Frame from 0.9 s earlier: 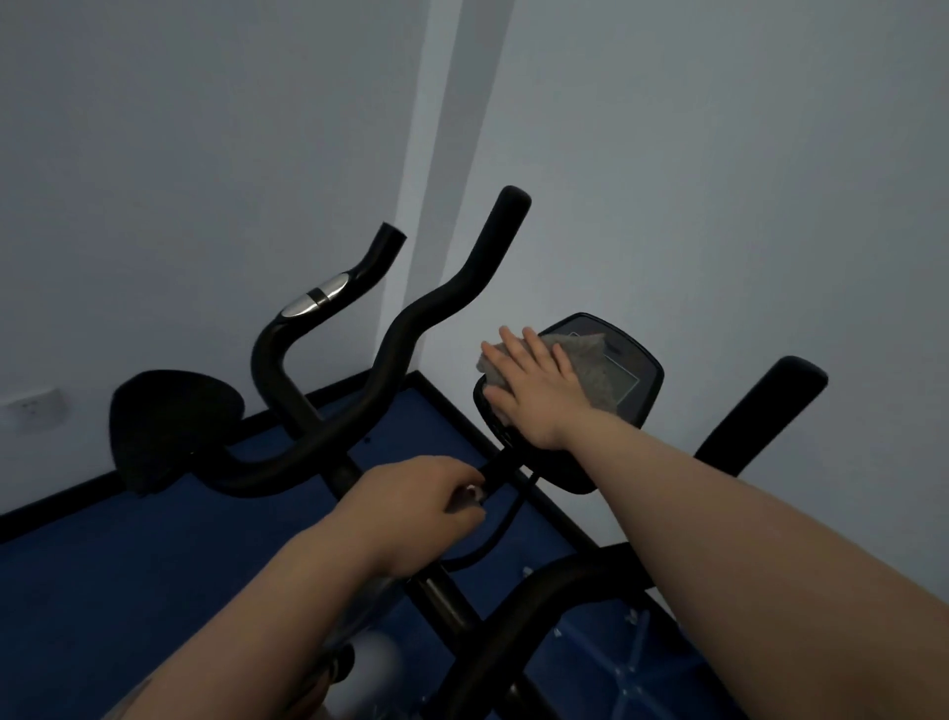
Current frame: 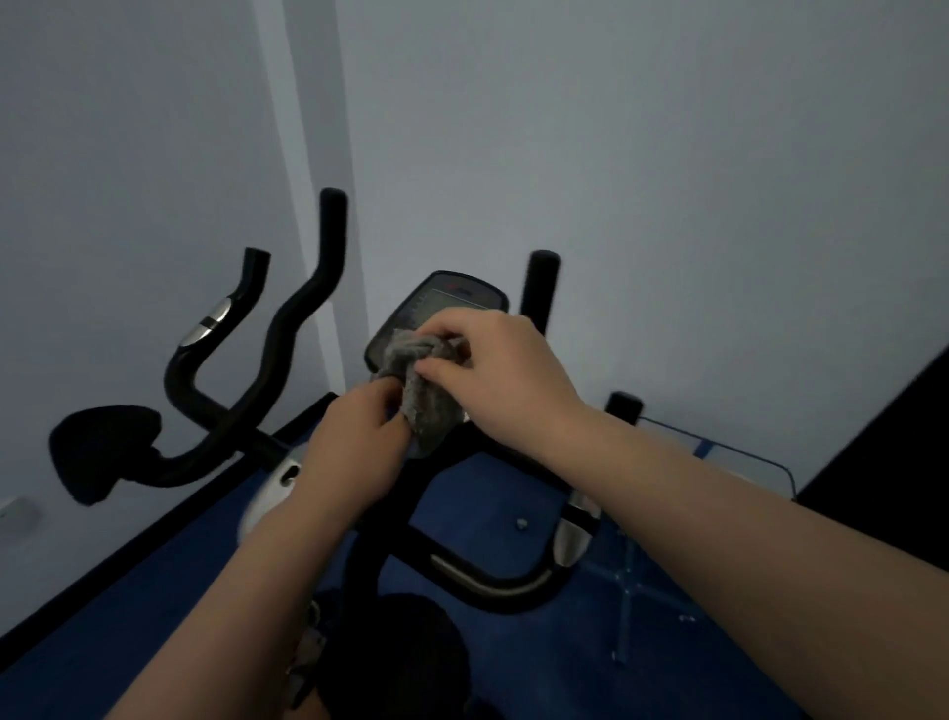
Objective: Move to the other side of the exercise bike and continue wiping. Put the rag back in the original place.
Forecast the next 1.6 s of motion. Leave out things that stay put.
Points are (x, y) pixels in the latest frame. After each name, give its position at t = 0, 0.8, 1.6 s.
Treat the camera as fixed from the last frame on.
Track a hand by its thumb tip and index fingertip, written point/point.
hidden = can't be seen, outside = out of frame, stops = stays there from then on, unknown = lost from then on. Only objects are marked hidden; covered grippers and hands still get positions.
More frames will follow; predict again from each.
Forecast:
gray cleaning rag: (423, 386) outside (808, 516)
left hand: (418, 406)/(423, 418) (907, 629)/(897, 631) (749, 484)/(743, 493)
right hand: (415, 356)/(407, 339) outside (820, 494)/(807, 495)

